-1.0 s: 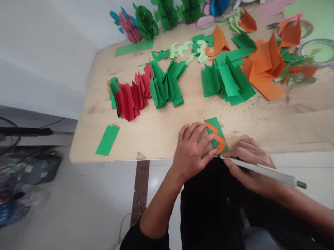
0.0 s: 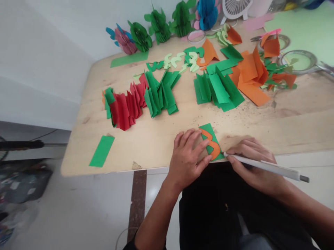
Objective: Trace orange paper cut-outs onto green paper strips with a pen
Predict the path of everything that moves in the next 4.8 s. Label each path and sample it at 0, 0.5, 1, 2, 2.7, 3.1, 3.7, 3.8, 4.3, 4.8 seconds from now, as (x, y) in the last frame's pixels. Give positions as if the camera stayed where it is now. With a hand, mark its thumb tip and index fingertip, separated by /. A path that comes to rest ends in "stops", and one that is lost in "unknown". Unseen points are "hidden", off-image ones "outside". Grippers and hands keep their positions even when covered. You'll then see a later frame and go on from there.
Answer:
white pen: (266, 167) (263, 161) (262, 156) (262, 160) (269, 165) (264, 167) (265, 165) (265, 165) (265, 165) (269, 169)
right hand: (230, 155)/(229, 158) (228, 150)/(228, 152) (229, 146)/(228, 149) (229, 149)/(228, 152) (231, 152)/(231, 156) (229, 155)/(229, 160) stops

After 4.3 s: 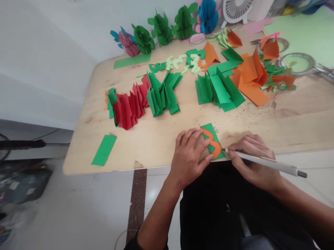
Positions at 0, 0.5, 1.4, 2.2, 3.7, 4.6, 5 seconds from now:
white pen: (265, 162) (270, 167) (278, 168) (250, 179) (234, 142) (232, 144) (236, 147)
left hand: (213, 155)/(211, 144) (213, 155)/(211, 143) (213, 155)/(211, 143) (210, 155)/(209, 142) (198, 166)/(206, 145) stops
right hand: (230, 151)/(231, 155) (232, 153)/(232, 157) (232, 154)/(230, 158) (225, 156)/(219, 151) (210, 137)/(208, 135) (210, 135)/(206, 136) (212, 137)/(209, 138)

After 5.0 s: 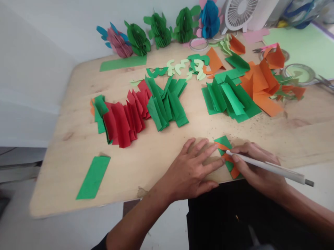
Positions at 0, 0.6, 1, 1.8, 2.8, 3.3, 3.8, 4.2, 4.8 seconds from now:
white pen: (269, 167) (278, 167) (271, 166) (275, 165) (274, 197) (273, 196) (286, 180) (280, 181) (277, 181)
left hand: (219, 188)/(225, 162) (219, 188)/(225, 162) (220, 187)/(225, 161) (220, 188)/(225, 162) (224, 190)/(227, 165) (228, 199)/(234, 176) (224, 195)/(233, 175) (223, 193)/(234, 175) unknown
right hand: (236, 154)/(232, 155) (239, 156)/(237, 156) (235, 157)/(233, 159) (239, 155)/(237, 156) (244, 171)/(236, 167) (243, 172)/(236, 166) (248, 167)/(242, 166) (243, 169)/(238, 169) (242, 168)/(238, 169)

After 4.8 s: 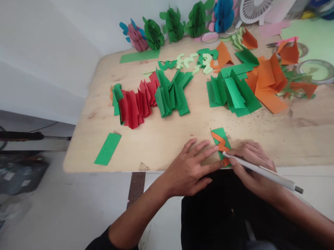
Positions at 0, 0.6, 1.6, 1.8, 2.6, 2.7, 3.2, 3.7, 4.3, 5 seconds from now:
white pen: (262, 172) (271, 175) (275, 179) (276, 180) (270, 175) (270, 176) (274, 175) (276, 173) (275, 176) (274, 179)
right hand: (231, 157)/(227, 157) (236, 160)/(233, 159) (239, 162)/(234, 160) (241, 162)/(235, 161) (235, 163)/(231, 166) (236, 163)/(230, 166) (238, 161)/(235, 165) (240, 160)/(237, 161) (239, 160)/(236, 161) (237, 163)/(235, 166)

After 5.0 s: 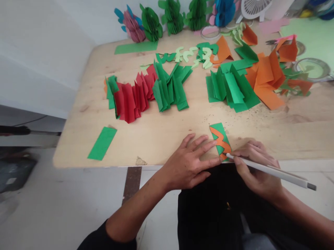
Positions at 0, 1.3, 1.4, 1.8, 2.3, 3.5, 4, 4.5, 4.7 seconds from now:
white pen: (270, 171) (279, 160) (278, 160) (273, 161) (246, 149) (277, 151) (277, 153) (275, 154) (274, 153)
orange wavy paper cut-out: (221, 142) (221, 142) (221, 144) (221, 145) (223, 146) (251, 142) stops
folded green paper strip: (221, 140) (221, 140) (221, 140) (221, 140) (221, 140) (225, 143) (218, 136) (189, 101) (190, 100)
left hand: (209, 172)/(222, 161) (220, 148)/(217, 142) (220, 147)/(217, 143) (218, 146)/(218, 145) (219, 147)/(219, 147) (226, 161)/(224, 161) (219, 153)/(218, 154) (194, 117)/(192, 108) (195, 117)/(193, 103)
right hand: (235, 157)/(233, 159) (254, 144)/(249, 138) (253, 144)/(249, 138) (252, 146)/(248, 140) (237, 143)/(230, 136) (263, 141)/(260, 131) stops

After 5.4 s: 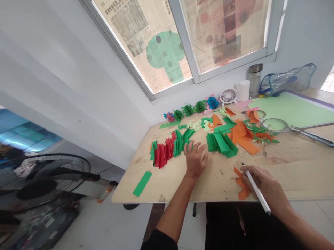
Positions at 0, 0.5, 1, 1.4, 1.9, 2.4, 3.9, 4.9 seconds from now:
white pen: (257, 190) (258, 190) (259, 189) (260, 187) (248, 180) (257, 181) (233, 179) (222, 179)
orange wavy paper cut-out: (242, 184) (243, 184) (242, 183) (242, 182) (227, 177) (233, 178) (221, 179) (216, 178)
folded green paper strip: (221, 142) (219, 142) (208, 179) (210, 182) (219, 186) (208, 174) (216, 177) (216, 180)
left hand: (205, 154)/(205, 147) (219, 150)/(222, 152) (201, 189)/(196, 177) (198, 193)/(207, 188) (226, 208)/(221, 190) (203, 188)/(207, 184) (216, 189)/(215, 179) (214, 187)/(214, 178)

